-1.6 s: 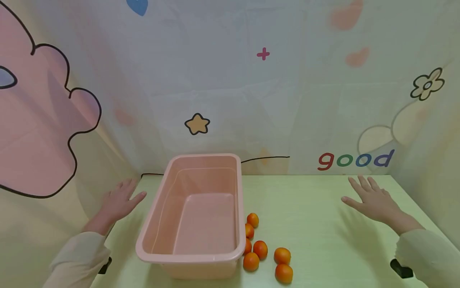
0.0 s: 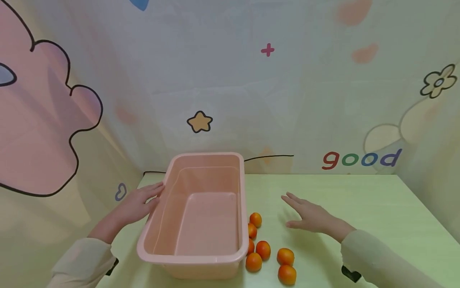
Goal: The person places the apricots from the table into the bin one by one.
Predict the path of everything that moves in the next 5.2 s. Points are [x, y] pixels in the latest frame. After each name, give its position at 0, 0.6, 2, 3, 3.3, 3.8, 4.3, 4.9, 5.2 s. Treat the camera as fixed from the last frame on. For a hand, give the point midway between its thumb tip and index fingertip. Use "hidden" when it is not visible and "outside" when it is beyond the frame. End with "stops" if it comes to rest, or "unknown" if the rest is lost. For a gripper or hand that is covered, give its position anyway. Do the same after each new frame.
small red-orange apricot: [255, 220] [255, 220] [258, 219] [264, 198] [262, 189] [248, 185] [227, 192] [209, 207] [208, 210]
right hand: [282, 206] [265, 211] [257, 214] [263, 197] [262, 188] [247, 184] [228, 192] [211, 205] [211, 208]

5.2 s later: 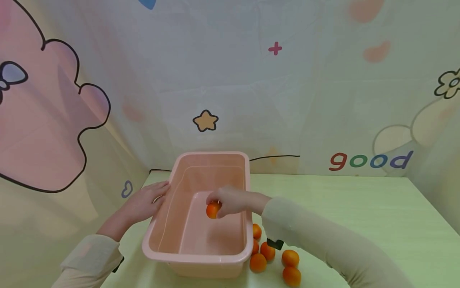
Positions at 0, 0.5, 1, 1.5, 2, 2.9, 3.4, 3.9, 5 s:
small red-orange apricot: [213, 210] [212, 220] [216, 229] [196, 232] stops
small yellow-orange apricot: [257, 231] [257, 231] [257, 231] [257, 231] [257, 231] [257, 231] [257, 231] [257, 230] [264, 213]
right hand: [215, 208] [216, 216] [219, 225] [215, 210] [241, 182] [258, 212] [253, 225] [254, 229] [261, 210]

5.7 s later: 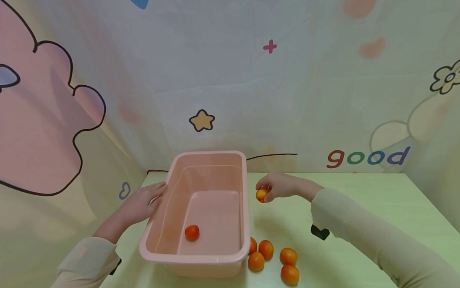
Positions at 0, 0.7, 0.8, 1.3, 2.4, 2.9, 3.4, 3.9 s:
small yellow-orange apricot: [262, 194] [253, 180] [249, 178] [228, 183] [201, 187] [194, 189] [196, 195] [197, 200]
right hand: [261, 193] [253, 181] [249, 180] [229, 183] [202, 187] [195, 189] [197, 194] [199, 198]

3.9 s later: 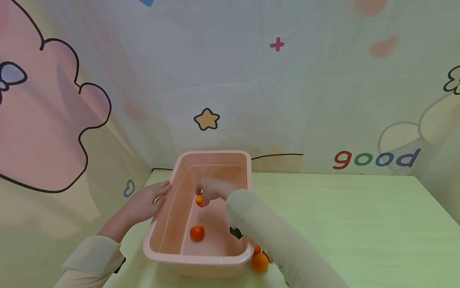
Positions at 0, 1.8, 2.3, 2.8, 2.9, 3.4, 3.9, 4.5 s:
small yellow-orange apricot: [201, 200] [202, 214] stops
right hand: [203, 198] [217, 176] [245, 183] [266, 207] [269, 213] [280, 232] [286, 244] [288, 249]

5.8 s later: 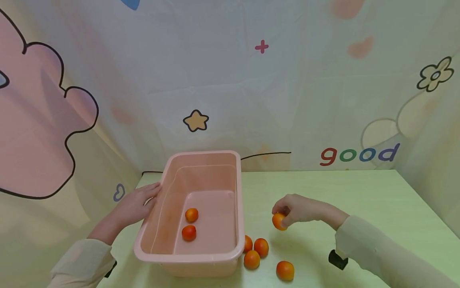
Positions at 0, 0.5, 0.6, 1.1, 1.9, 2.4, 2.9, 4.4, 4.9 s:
orange apricot: [280, 222] [272, 206] [270, 203] [256, 189] [226, 185] [207, 180] [197, 180] [202, 193] [207, 200]
right hand: [276, 216] [270, 203] [268, 199] [256, 187] [229, 185] [211, 181] [200, 179] [204, 192] [208, 198]

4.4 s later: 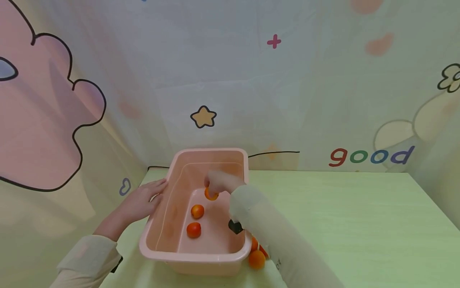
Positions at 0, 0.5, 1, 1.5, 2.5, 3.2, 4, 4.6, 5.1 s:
orange apricot: [211, 193] [217, 201] [218, 203] [229, 221] stops
right hand: [210, 190] [215, 197] [216, 199] [216, 199] [229, 169] [259, 193] [262, 228] [265, 240] [266, 241]

